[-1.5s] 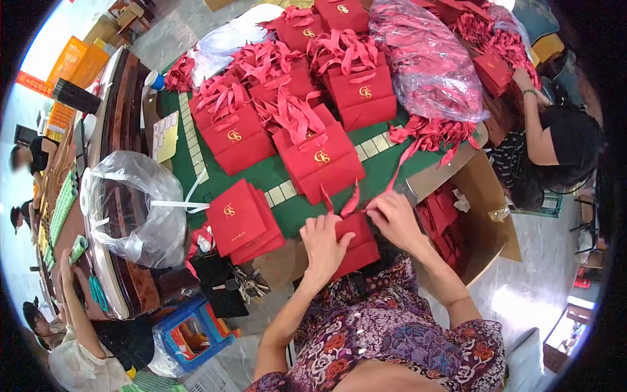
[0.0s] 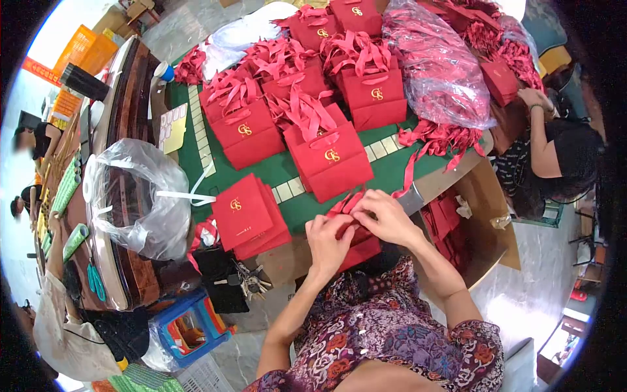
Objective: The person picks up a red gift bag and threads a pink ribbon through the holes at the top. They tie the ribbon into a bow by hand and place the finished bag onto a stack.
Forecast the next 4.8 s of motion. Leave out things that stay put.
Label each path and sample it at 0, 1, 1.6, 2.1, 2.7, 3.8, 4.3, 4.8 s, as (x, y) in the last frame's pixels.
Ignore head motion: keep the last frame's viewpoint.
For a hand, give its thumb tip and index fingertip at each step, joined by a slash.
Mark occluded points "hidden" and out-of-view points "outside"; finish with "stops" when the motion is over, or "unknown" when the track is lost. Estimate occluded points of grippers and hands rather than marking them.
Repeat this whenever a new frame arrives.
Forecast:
red gift bag with gold logo: (357, 243) (346, 240) (347, 241) (338, 237) (333, 233) (342, 236) (347, 236) (351, 227)
pink ribbon: (404, 188) (370, 212) (370, 205) (344, 227) (366, 216) stops
left hand: (355, 228)/(350, 221) (335, 216)/(329, 216) (332, 219)/(328, 217) (323, 231)/(325, 218) (320, 232)/(326, 222) (314, 231)/(315, 226) (316, 230)/(317, 227) (324, 231)/(322, 226)
right hand: (358, 215)/(358, 212) (375, 194)/(377, 197) (379, 190)/(370, 194) (350, 234)/(348, 226) (327, 246)/(326, 231) (330, 235)/(338, 233) stops

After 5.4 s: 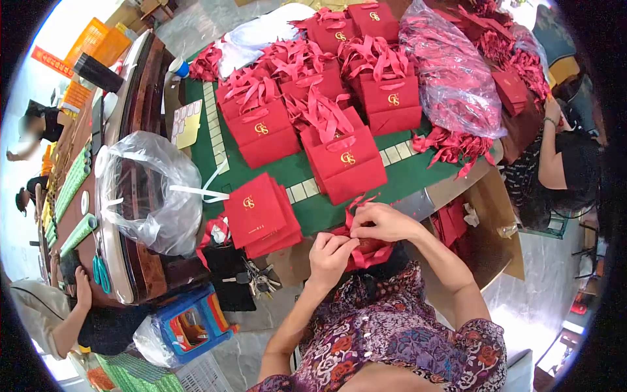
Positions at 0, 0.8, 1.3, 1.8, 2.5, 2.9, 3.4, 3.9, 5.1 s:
red gift bag with gold logo: (364, 250) (366, 250) (370, 246) (374, 244) (374, 243) (365, 224) (351, 169) (352, 174) (352, 174)
pink ribbon: (370, 257) (370, 247) (371, 244) (372, 244) (374, 187) (351, 171) (333, 138) (339, 140) (339, 140)
left hand: (351, 245)/(354, 239) (353, 216)/(342, 211) (348, 211)/(341, 209) (360, 216)/(353, 211) (359, 242)/(352, 221) (346, 223)/(342, 203) (333, 184)/(310, 167) (226, 224)/(222, 220) unknown
right hand: (355, 237)/(356, 234) (367, 209)/(380, 207) (369, 210)/(371, 206) (365, 210)/(362, 205) (387, 165)/(385, 165) (403, 152)/(399, 139) (380, 181)/(388, 161) (381, 193)/(392, 173) outside

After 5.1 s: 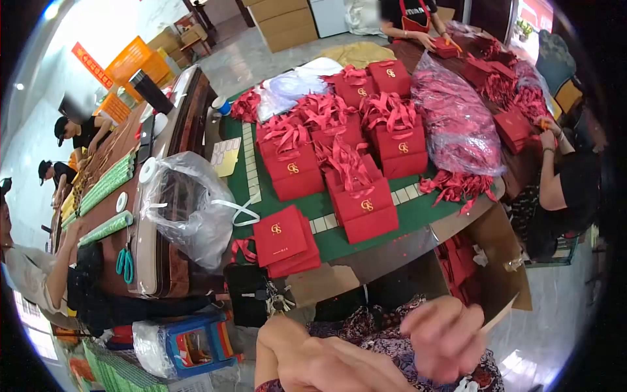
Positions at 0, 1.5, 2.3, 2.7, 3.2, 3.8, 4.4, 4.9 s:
red gift bag with gold logo: (280, 235) (280, 235) (280, 235) (294, 242) (367, 273) (374, 278) stops
pink ribbon: hidden hidden hidden hidden (446, 197) (419, 240) stops
crumpled white tissue: hidden (265, 266) (236, 257) stops
left hand: outside (246, 276)/(245, 271) (285, 230)/(269, 211) (294, 228)/(279, 219) (365, 254)/(359, 252) (372, 256)/(366, 255) (370, 255)/(372, 254) (372, 265)/(374, 259)
right hand: (443, 365)/(445, 344) (328, 297)/(320, 292) (371, 256)/(368, 250) (399, 238)/(397, 232) (436, 210)/(437, 202) (380, 262)/(382, 256) (383, 264)/(386, 260) (385, 267)/(389, 263)

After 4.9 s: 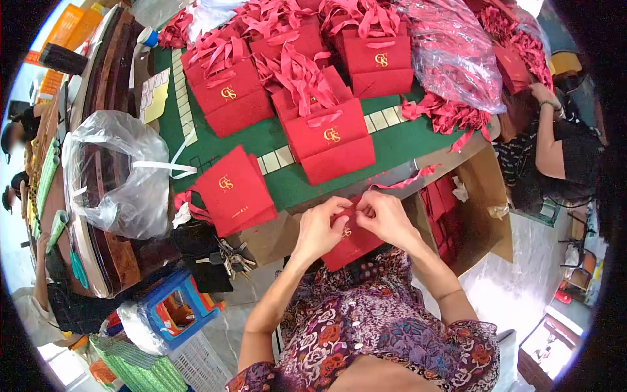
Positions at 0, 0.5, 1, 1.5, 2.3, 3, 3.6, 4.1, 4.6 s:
red gift bag with gold logo: (349, 236) (348, 237) (349, 236) (359, 233) (370, 234) (339, 212) (353, 223) (340, 220) (337, 220)
pink ribbon: (400, 184) (396, 181) (404, 190) (426, 180) (364, 213) (348, 216) (383, 225) (365, 198) (360, 194)
left hand: (343, 215)/(345, 207) (343, 216)/(344, 204) (352, 215)/(347, 203) (360, 231)/(363, 225) (363, 241)/(365, 238) (337, 224)/(334, 220) (344, 196)/(345, 184) (336, 218)/(332, 211) (309, 217)/(300, 199)
right hand: (360, 216)/(364, 211) (357, 214)/(359, 208) (360, 214)/(359, 201) (369, 213)/(370, 209) (360, 197)/(360, 195) (371, 206)/(358, 217) (414, 207)/(406, 213) (341, 228)/(343, 215) (333, 216)/(335, 212)

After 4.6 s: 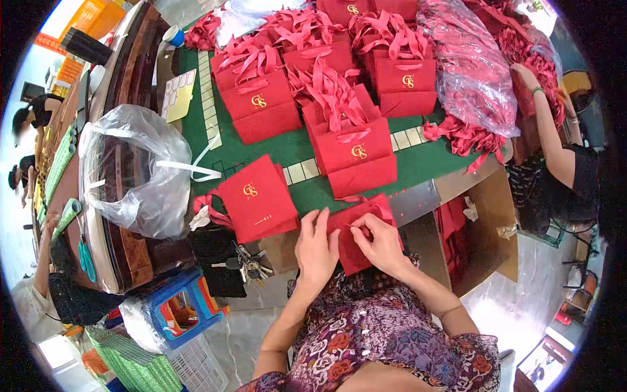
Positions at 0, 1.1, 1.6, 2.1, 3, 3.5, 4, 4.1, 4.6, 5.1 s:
red gift bag with gold logo: (359, 233) (367, 232) (371, 246) (375, 246) (372, 252) (369, 249) (371, 248) (376, 246) (391, 261) (374, 264)
pink ribbon: (382, 210) (374, 202) (377, 246) (374, 241) (366, 246) (364, 249) (367, 242) (371, 238) (393, 246) (376, 202)
left hand: (332, 229)/(325, 212) (351, 230)/(345, 224) (360, 240)/(362, 237) (351, 216)/(346, 209) (347, 217)/(343, 215) (357, 219)/(357, 213) (362, 219)/(361, 203) (363, 228)/(347, 194) (369, 255)/(366, 231) (353, 263)/(345, 232)
right hand: (355, 230)/(358, 226) (365, 231)/(367, 218) (368, 229)/(371, 222) (370, 197)/(374, 190) (362, 216)/(365, 211) (367, 223)/(371, 218) (366, 220)/(371, 219) (371, 214)/(378, 215) (392, 219)/(398, 221) (382, 183)/(386, 185)

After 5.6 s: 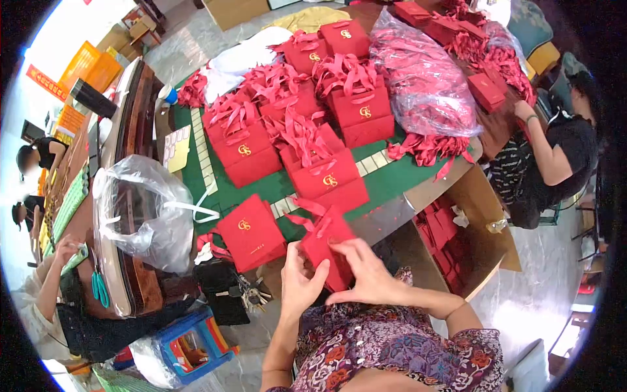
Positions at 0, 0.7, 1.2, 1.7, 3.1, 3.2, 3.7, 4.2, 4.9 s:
red gift bag with gold logo: (329, 249) (339, 241) (341, 245) (349, 248) (359, 251) (358, 250) (345, 251) (323, 244) (320, 247)
pink ribbon: (306, 212) (309, 212) (314, 215) (318, 220) (325, 218) (325, 217) (317, 219) (307, 215) (305, 216)
pink ribbon: hidden hidden (410, 167) (394, 190) (399, 184) (399, 183) (393, 194) (351, 239) (331, 230)
left hand: (326, 259)/(310, 243) (336, 253)/(328, 233) (332, 242)/(320, 218) (339, 241)/(332, 221) (354, 245)/(356, 242) (354, 245)/(357, 242) (337, 234)/(333, 230) (348, 248)/(348, 221) (334, 243)/(335, 236)
right hand: (329, 298)/(335, 246) (391, 194)/(391, 181) (390, 184)/(392, 182) (354, 230)/(358, 226) (357, 234)/(358, 232) (356, 237)/(356, 236) (355, 220)/(357, 215) (362, 245)/(363, 239) (342, 231)/(337, 232)

